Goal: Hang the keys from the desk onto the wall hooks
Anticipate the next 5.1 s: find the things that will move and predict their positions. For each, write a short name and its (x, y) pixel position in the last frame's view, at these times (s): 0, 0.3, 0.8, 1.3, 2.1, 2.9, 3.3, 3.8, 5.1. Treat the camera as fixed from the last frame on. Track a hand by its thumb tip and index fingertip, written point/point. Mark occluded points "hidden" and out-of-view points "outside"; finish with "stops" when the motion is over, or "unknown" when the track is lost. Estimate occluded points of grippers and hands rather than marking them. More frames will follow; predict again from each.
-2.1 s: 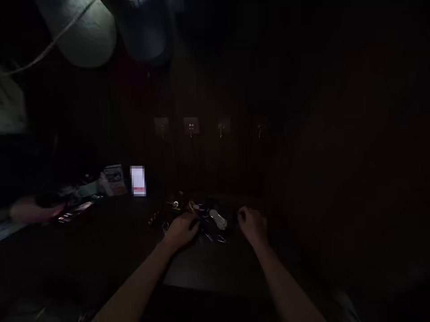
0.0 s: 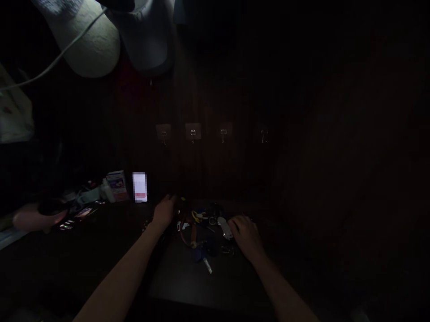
small dark key on a ring: (181, 199) (182, 196) (180, 197) (167, 190) (153, 173) (162, 152) stops
left hand: (176, 205)/(178, 201) (183, 201)/(187, 203) (179, 197)/(182, 198) (165, 182)/(166, 184) (153, 164)/(152, 161) (159, 145)/(154, 141) (163, 146)/(162, 142) (165, 161)/(163, 158) (183, 215)/(190, 210)

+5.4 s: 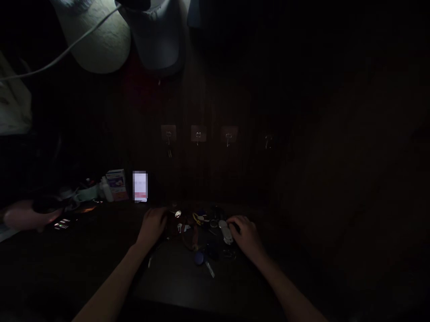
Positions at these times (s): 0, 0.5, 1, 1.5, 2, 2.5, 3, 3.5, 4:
small black-headed key: hidden (194, 209) (189, 199) (177, 169) (169, 147) (170, 151) stops
key with a beaded strap: (146, 224) (143, 219) (140, 217) stops
left hand: (166, 217)/(171, 211) (135, 217)/(139, 216) (132, 216)/(135, 216) (131, 216)/(135, 214) (132, 216)/(136, 214) (132, 215)/(135, 214) (132, 216)/(135, 214) (132, 215)/(135, 215) (133, 213)/(137, 212)
right hand: (231, 224)/(226, 224) (196, 208)/(191, 206) (188, 196)/(186, 197) (175, 163)/(174, 163) (168, 140)/(167, 141) (170, 149)/(169, 145) (176, 174)/(177, 168) (188, 202)/(182, 198) (182, 215)/(173, 213)

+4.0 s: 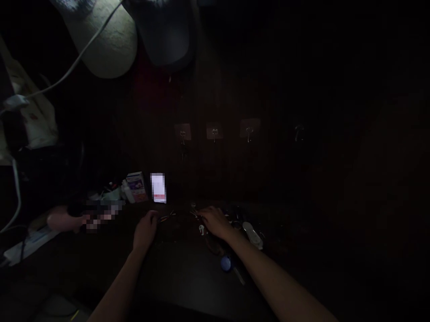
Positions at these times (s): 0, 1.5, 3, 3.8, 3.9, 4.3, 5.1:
dark key with a brass blade: hidden hidden (207, 235) (207, 233) (206, 233) (202, 230) (193, 169)
left hand: (155, 216)/(158, 214) (171, 228)/(175, 224) (204, 228)/(203, 233) (204, 229)/(205, 231) (202, 228)/(203, 229) (198, 223)/(198, 224) (176, 213)/(177, 213)
right hand: (203, 217)/(194, 216) (199, 252)/(195, 244) (209, 229)/(209, 232) (212, 226)/(211, 229) (211, 227)/(209, 230) (206, 226)/(205, 229) (192, 162)/(191, 165)

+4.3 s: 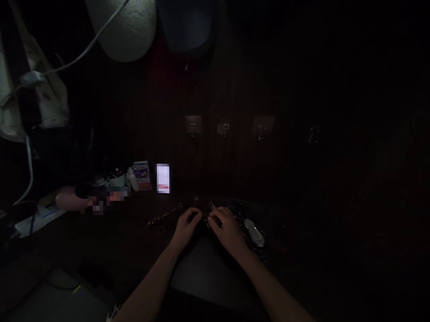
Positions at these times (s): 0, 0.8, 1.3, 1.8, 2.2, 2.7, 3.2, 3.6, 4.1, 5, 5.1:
dark key with a brass blade: (206, 222) (201, 162) (194, 138) (192, 145) stops
key with a beaded strap: (163, 216) (163, 216) (163, 216) (163, 216) (163, 216) (163, 216) (163, 216) (165, 216) (162, 221) (181, 221) (182, 223)
left hand: (202, 214)/(202, 216) (180, 203)/(181, 204) (181, 203)/(183, 204) (182, 203)/(184, 204) (181, 203)/(184, 204) (182, 205)/(184, 206) (171, 205)/(172, 202) (158, 209)/(159, 206) (155, 218)/(158, 215) (176, 201)/(179, 199) (187, 213)/(187, 207)
right hand: (210, 218)/(209, 221) (201, 154)/(200, 158) (196, 132)/(194, 136) (196, 145)/(195, 145) (206, 180)/(202, 174) (232, 217)/(225, 211) (242, 225)/(235, 224) stops

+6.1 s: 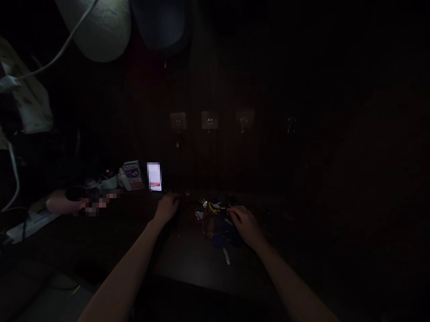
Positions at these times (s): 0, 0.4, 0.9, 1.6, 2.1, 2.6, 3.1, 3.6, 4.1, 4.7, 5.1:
bunch of silver keys: (187, 194) (187, 194) (186, 195) (186, 211) (201, 221) (204, 211) (201, 210) (199, 189) (185, 147) (181, 140) (180, 142)
left hand: (178, 202)/(183, 197) (191, 196)/(193, 195) (187, 192)/(188, 193) (184, 199)/(184, 201) (200, 208)/(200, 212) (203, 220)/(207, 215) (200, 220)/(200, 211) (167, 204)/(170, 202) stops
right hand: (230, 212)/(225, 213) (231, 211)/(226, 213) (232, 211)/(226, 213) (227, 208)/(221, 207) (202, 210)/(201, 212) (209, 205)/(207, 207) (205, 204)/(204, 207) (199, 179)/(199, 182) (186, 139)/(185, 141) (180, 132)/(180, 133) (180, 136)/(183, 140)

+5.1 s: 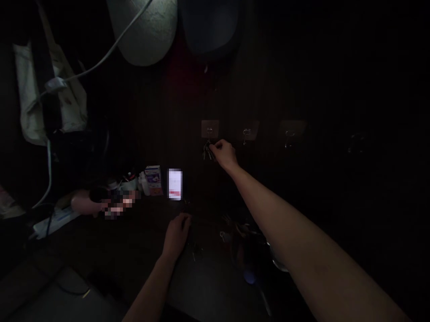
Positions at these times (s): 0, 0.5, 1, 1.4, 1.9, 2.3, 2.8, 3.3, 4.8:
left hand: (189, 219)/(192, 219) (190, 220)/(192, 219) (191, 222)/(194, 222) (192, 224)/(195, 224) (195, 226)/(198, 223) stops
right hand: (210, 146)/(213, 149) (218, 179)/(217, 179) (239, 210)/(235, 208) (247, 225)/(241, 219) (249, 229)/(242, 223) (252, 232)/(246, 225) (245, 220)/(237, 213) (242, 216)/(236, 209) (236, 224)/(234, 220)

